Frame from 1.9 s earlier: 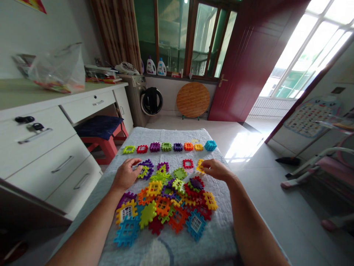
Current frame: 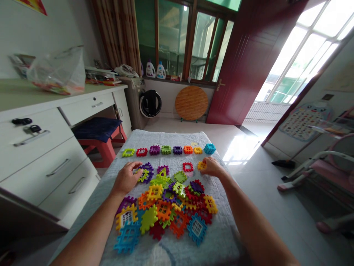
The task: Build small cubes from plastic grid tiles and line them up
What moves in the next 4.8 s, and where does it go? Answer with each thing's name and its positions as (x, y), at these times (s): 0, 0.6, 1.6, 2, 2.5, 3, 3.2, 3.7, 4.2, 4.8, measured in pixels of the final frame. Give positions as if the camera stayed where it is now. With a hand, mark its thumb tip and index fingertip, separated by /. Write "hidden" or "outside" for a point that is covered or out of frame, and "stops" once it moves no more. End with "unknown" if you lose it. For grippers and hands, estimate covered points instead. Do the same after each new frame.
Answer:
yellow grid tile: (202, 166) (197, 148) stops
dark purple solid tile: (196, 187) (196, 187) (196, 187) (196, 187) (196, 187) (197, 184) (198, 179) (200, 168) (191, 167) (187, 170)
lime square frame tile: (143, 175) (143, 175) (143, 175) (143, 175) (142, 175) (142, 175) (142, 175) (143, 175) (144, 178) (133, 178)
left hand: (142, 169)/(142, 164) (140, 168)/(140, 164) (140, 168)/(140, 163) (141, 169)/(141, 165) (142, 172)/(143, 167) (143, 172)/(143, 168) (143, 172)/(143, 168) (143, 172)/(143, 167) (142, 172)/(146, 167) (134, 170)/(138, 164)
right hand: (202, 172)/(203, 165) (198, 154)/(197, 145) (199, 153)/(197, 144) (200, 165)/(197, 160) (193, 170)/(190, 163) (198, 196)/(190, 182) (197, 188)/(192, 179) (195, 172)/(197, 165) (189, 174)/(189, 161) (185, 177)/(184, 167)

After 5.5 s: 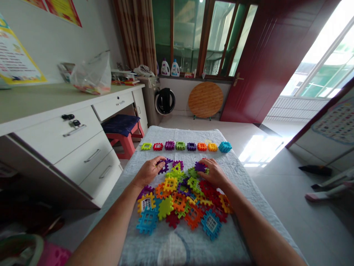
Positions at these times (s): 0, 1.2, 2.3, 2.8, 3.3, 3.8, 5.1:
dark purple solid tile: (200, 167) (199, 167) (179, 170) (192, 157) (194, 144) (190, 145) (192, 145)
lime square frame tile: hidden (148, 168) (153, 162) (152, 162) (153, 164) (152, 162) (156, 163)
left hand: (165, 164)/(167, 162) (176, 174)/(177, 164) (161, 160)/(161, 157) (160, 160)/(161, 157) (161, 161)/(161, 158) (160, 160)/(160, 158) (159, 165)/(162, 159)
right hand: (199, 173)/(198, 164) (198, 173)/(196, 164) (179, 177)/(176, 168) (193, 162)/(190, 154) (194, 149)/(193, 141) (192, 148)/(190, 140) (182, 165)/(177, 161)

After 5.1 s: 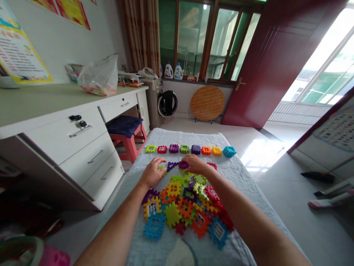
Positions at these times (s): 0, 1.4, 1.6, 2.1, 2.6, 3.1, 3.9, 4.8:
red window tile: hidden hidden hidden hidden (208, 186) (215, 168) (212, 165) (208, 164)
lime square frame tile: (163, 167) (162, 174) (162, 174) (162, 174) (162, 174) (161, 171) stops
pile of colorful grid tiles: (186, 205) (187, 204) (187, 200) (186, 195) stops
left hand: (165, 168)/(167, 162) (182, 207)/(184, 182) (186, 241)/(192, 199) (175, 205)/(187, 191) (172, 212)/(189, 191) (166, 173)/(166, 165) (160, 171)/(160, 166) (158, 169)/(159, 165)
right hand: (187, 169)/(182, 165) (215, 230)/(211, 193) (210, 220)/(208, 190) (206, 203)/(207, 188) (207, 193)/(208, 190) (216, 177)/(212, 164) (211, 172)/(211, 166) (206, 170)/(207, 159)

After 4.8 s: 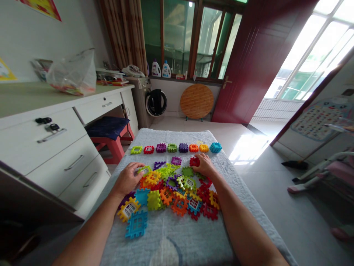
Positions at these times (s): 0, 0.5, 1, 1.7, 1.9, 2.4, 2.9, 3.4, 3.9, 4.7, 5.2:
red square frame tile: (195, 163) (187, 164) (178, 169) (178, 168) (179, 167) (178, 167) (148, 148) stops
red window tile: (195, 161) (186, 163) (178, 169) (177, 168) (178, 167) (177, 167) (148, 147) stops
left hand: (143, 171)/(144, 166) (178, 175)/(180, 159) (177, 177)/(180, 166) (179, 176)/(180, 166) (180, 175)/(181, 163) (180, 175)/(180, 165) (147, 153)/(148, 145) (147, 154)/(150, 147) unknown
right hand: (193, 168)/(194, 157) (187, 170)/(185, 154) (178, 178)/(177, 159) (180, 175)/(177, 162) (181, 173)/(178, 161) (179, 174)/(177, 158) (198, 159)/(198, 151) (199, 161)/(197, 154) (199, 161)/(198, 154) (201, 160)/(200, 154) (203, 171)/(204, 168)

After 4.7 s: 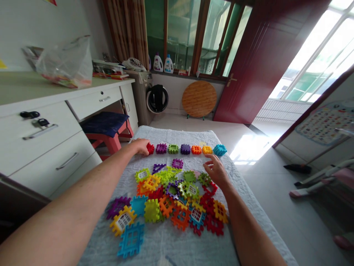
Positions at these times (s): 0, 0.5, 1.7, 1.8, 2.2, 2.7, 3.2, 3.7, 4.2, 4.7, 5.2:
green solid tile: (189, 177) (189, 177) (189, 172) (193, 171) (204, 167) (203, 168) (201, 168) (201, 168) (201, 168) (201, 168) (180, 150)
left hand: (146, 155)/(149, 148) (151, 154)/(153, 138) (147, 173)/(148, 168) stops
right hand: (205, 165)/(204, 157) (207, 177)/(208, 173) (195, 176)/(192, 175) (199, 169)/(195, 169) (209, 161)/(205, 160) (210, 174)/(203, 161) (208, 176)/(198, 163) (208, 175)/(199, 162) (206, 175)/(198, 161) (207, 176)/(200, 165) (183, 156)/(181, 146)

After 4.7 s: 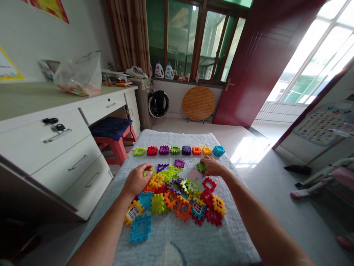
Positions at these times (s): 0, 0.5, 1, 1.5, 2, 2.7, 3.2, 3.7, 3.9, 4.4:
green solid tile: (201, 167) (182, 151) (174, 148) stops
red square frame tile: (209, 185) (209, 185) (209, 185) (209, 185) (209, 185) (205, 176) stops
left hand: (152, 172)/(153, 167) (152, 172)/(154, 167) (151, 172)/(154, 167) (151, 172)/(153, 167) (148, 175)/(149, 170) (153, 174)/(153, 169) (156, 174)/(154, 168) (149, 234)/(160, 188) (148, 242)/(157, 196) (159, 204)/(162, 182)
right hand: (206, 174)/(200, 165) (184, 156)/(182, 147) (177, 152)/(176, 145) (179, 152)/(177, 142) (211, 177)/(209, 173) (205, 185)/(206, 180) (214, 213)/(206, 185) (212, 209)/(204, 191) (208, 194)/(202, 181) (212, 186)/(208, 185)

